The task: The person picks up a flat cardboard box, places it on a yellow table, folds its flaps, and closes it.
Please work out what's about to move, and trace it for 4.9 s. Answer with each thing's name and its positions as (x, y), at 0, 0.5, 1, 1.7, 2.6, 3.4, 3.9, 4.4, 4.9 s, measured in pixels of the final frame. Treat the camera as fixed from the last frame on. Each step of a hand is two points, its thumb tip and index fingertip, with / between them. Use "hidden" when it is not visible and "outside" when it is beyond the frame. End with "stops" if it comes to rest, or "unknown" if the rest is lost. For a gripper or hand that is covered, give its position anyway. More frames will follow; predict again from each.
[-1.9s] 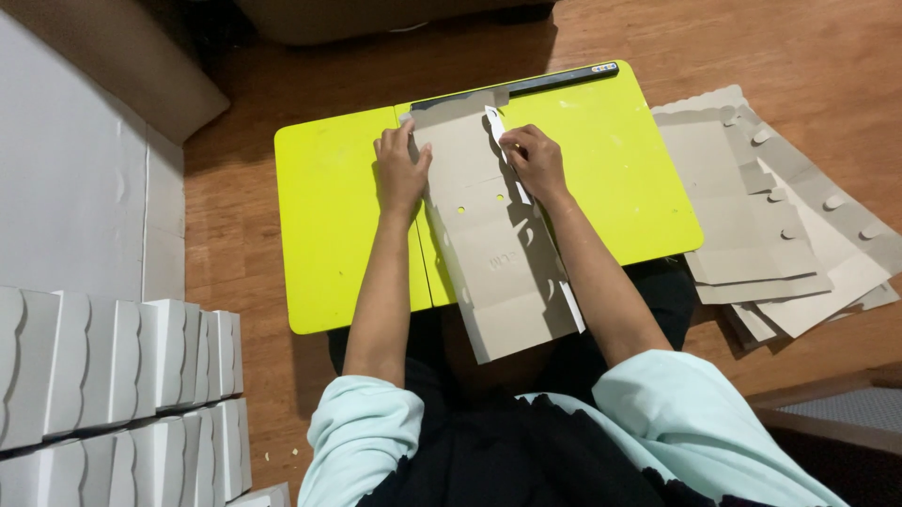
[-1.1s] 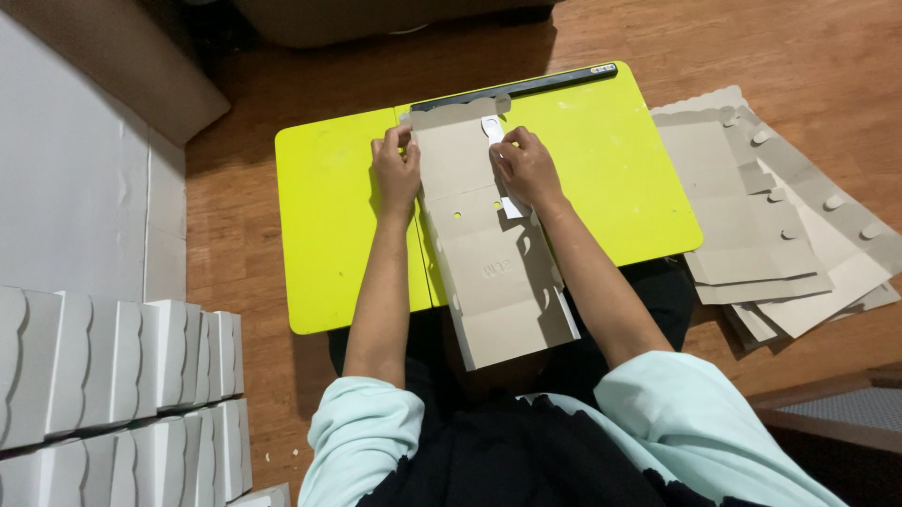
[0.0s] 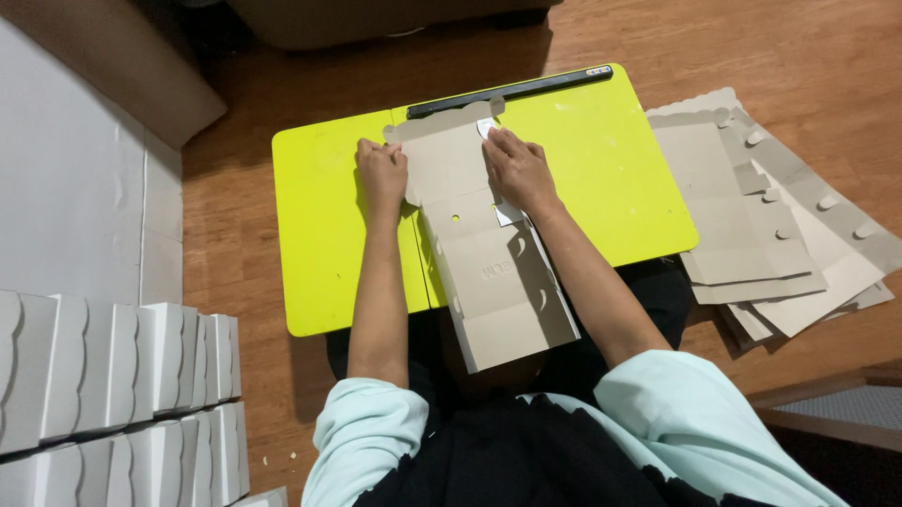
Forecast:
folding cardboard box: (481, 234) (471, 230) (473, 229) (479, 240) (477, 249) (483, 239) (461, 217) (467, 200) (467, 187)
left hand: (397, 159)/(400, 150) (433, 158)/(424, 132) (440, 154)/(432, 132) (417, 148)/(416, 121) (422, 156)/(422, 146) (435, 175)/(418, 133) (392, 147)/(381, 127) (391, 138)/(381, 124) (426, 188)/(399, 165)
right hand: (489, 159)/(480, 143) (490, 160)/(486, 142) (474, 161)/(485, 138) (510, 121)/(513, 99) (483, 140)/(484, 129) (528, 117)/(537, 87) (516, 118)/(523, 92) (505, 130)/(506, 138) (512, 119)/(512, 113)

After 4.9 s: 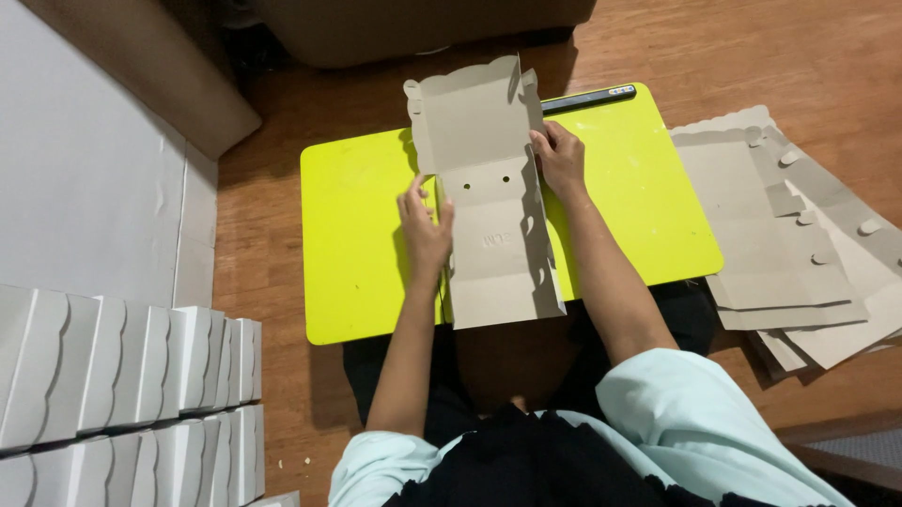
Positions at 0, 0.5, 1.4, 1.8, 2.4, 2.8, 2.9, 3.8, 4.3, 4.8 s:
left hand: (447, 198)/(422, 176) (471, 208)/(448, 187) (466, 215)/(458, 193) (442, 238)/(429, 212) (483, 294)/(443, 250) (454, 274)/(431, 244) (451, 272)/(430, 244) (473, 281)/(446, 237) (511, 293)/(481, 248) (489, 284)/(488, 270)
right hand: (534, 133)/(534, 127) (553, 152)/(557, 138) (521, 255)/(521, 221) (519, 257)/(518, 220) (564, 219)/(561, 194) (563, 220)/(557, 197) (564, 220)/(557, 197) (524, 278)/(537, 209) (515, 291)/(530, 252) (549, 268)/(545, 237)

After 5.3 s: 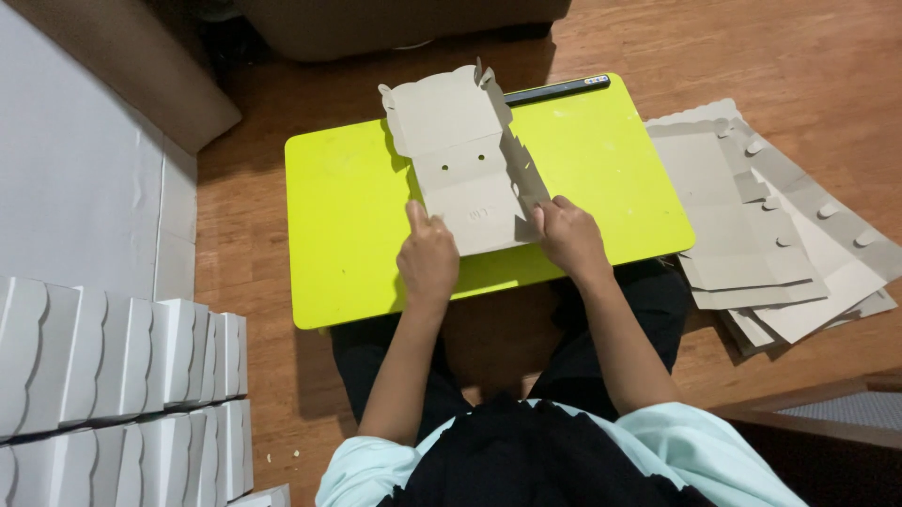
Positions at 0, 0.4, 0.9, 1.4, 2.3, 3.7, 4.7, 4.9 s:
folding cardboard box: (465, 172) (466, 170) (468, 158) (465, 154) (469, 149) stops
left hand: (438, 232)/(437, 236) (422, 221)/(422, 213) (527, 209)/(519, 199) (531, 202)/(526, 202) (527, 192)/(524, 185) (519, 187)/(514, 187) stops
right hand: (536, 210)/(542, 222) (521, 191)/(531, 202) (521, 185)/(532, 205) (538, 189)/(545, 166) (533, 200)/(545, 174) (527, 189)/(536, 169) stops

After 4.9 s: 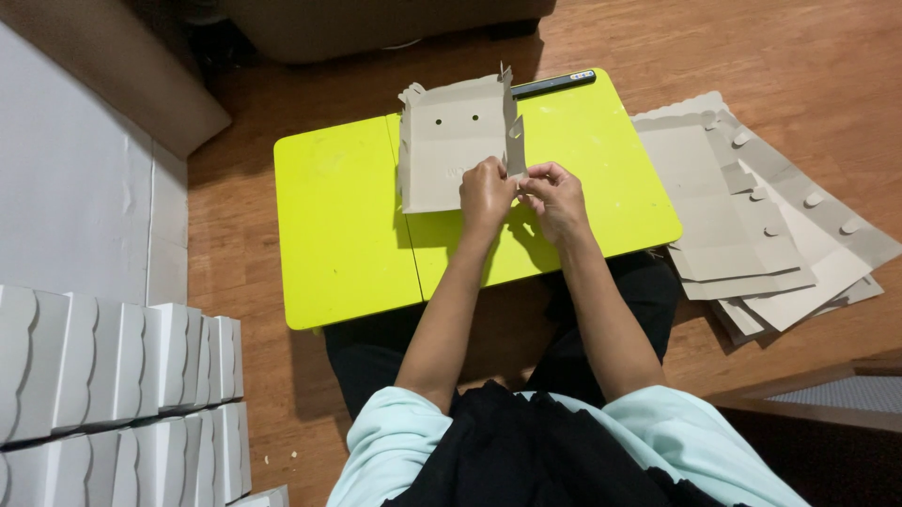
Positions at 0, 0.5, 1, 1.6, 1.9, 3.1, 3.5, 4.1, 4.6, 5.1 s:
left hand: (509, 183)/(506, 181) (516, 185)/(508, 181) (514, 184)/(508, 181) (510, 174)/(506, 176) (513, 174)/(507, 180) (427, 174)/(429, 151) (430, 184)/(410, 160) (420, 201)/(413, 166) (433, 196)/(433, 182) (431, 198)/(429, 187)
right hand: (517, 180)/(525, 171) (514, 180)/(524, 171) (511, 181)/(522, 171) (515, 176)/(520, 171) (515, 176)/(518, 172) (526, 173)/(526, 164) (534, 168)/(532, 160) (440, 192)/(441, 193) (447, 190)/(441, 172) (445, 195)/(435, 180)

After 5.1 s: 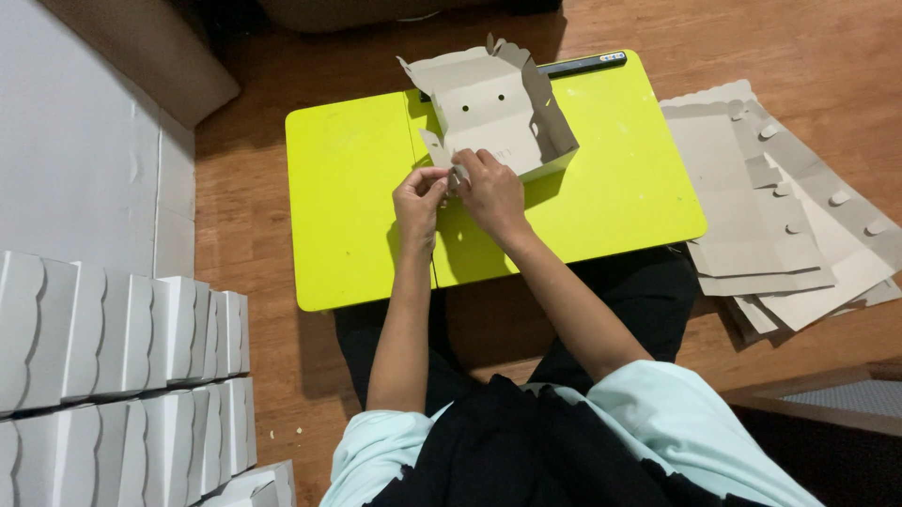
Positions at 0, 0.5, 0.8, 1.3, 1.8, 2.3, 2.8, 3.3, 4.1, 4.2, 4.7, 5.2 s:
left hand: (449, 181)/(448, 170) (451, 178)/(442, 173) (446, 179)/(437, 172) (444, 179)/(422, 156) (458, 179)/(433, 149) (470, 186)/(439, 148) (470, 183)/(441, 149) (457, 177)/(446, 150) (459, 183)/(459, 162) (459, 185)/(462, 166) (443, 118)/(415, 103) (441, 125)/(427, 99)
right hand: (464, 179)/(455, 162) (459, 183)/(453, 186) (451, 179)/(448, 157) (450, 182)/(445, 160) (458, 187)/(458, 155) (462, 185)/(471, 162) (462, 180)/(459, 174) (463, 174)/(459, 170) (460, 176)/(455, 164) (461, 174)/(456, 160) (455, 178)/(442, 157) (570, 83)/(563, 82)

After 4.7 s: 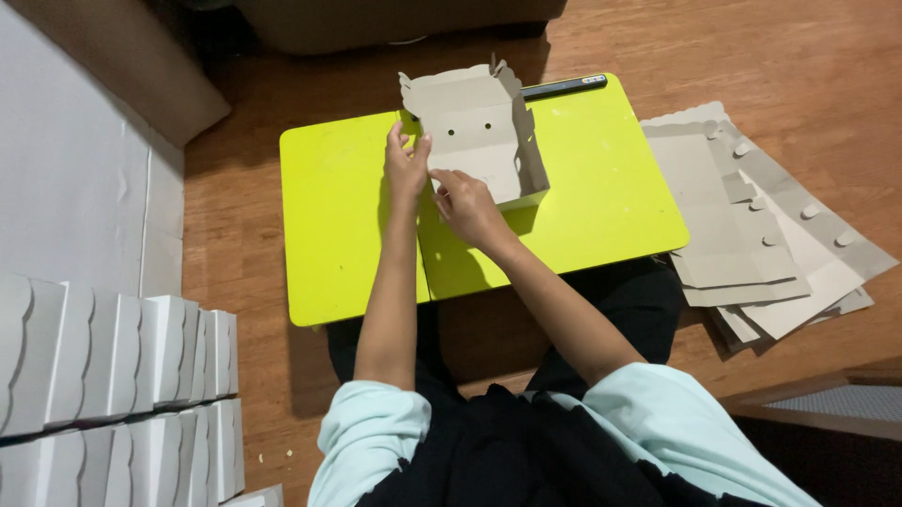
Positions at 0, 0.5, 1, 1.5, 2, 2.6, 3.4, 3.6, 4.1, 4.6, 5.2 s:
folding cardboard box: (474, 141) (475, 145) (476, 151) (478, 154) stops
left hand: (429, 139)/(402, 124) (427, 145)/(413, 121) (424, 143)/(427, 129) (434, 151)/(436, 142) (439, 152)/(421, 139) (431, 147)/(405, 131) (427, 147)/(412, 127) (427, 146)/(412, 127) (428, 142)/(409, 130) (426, 140)/(410, 127) (427, 144)/(404, 123)
right hand: (441, 196)/(429, 176) (550, 106)/(543, 104) (530, 125)/(523, 116) (526, 131)/(522, 121) (530, 134)/(526, 122) stops

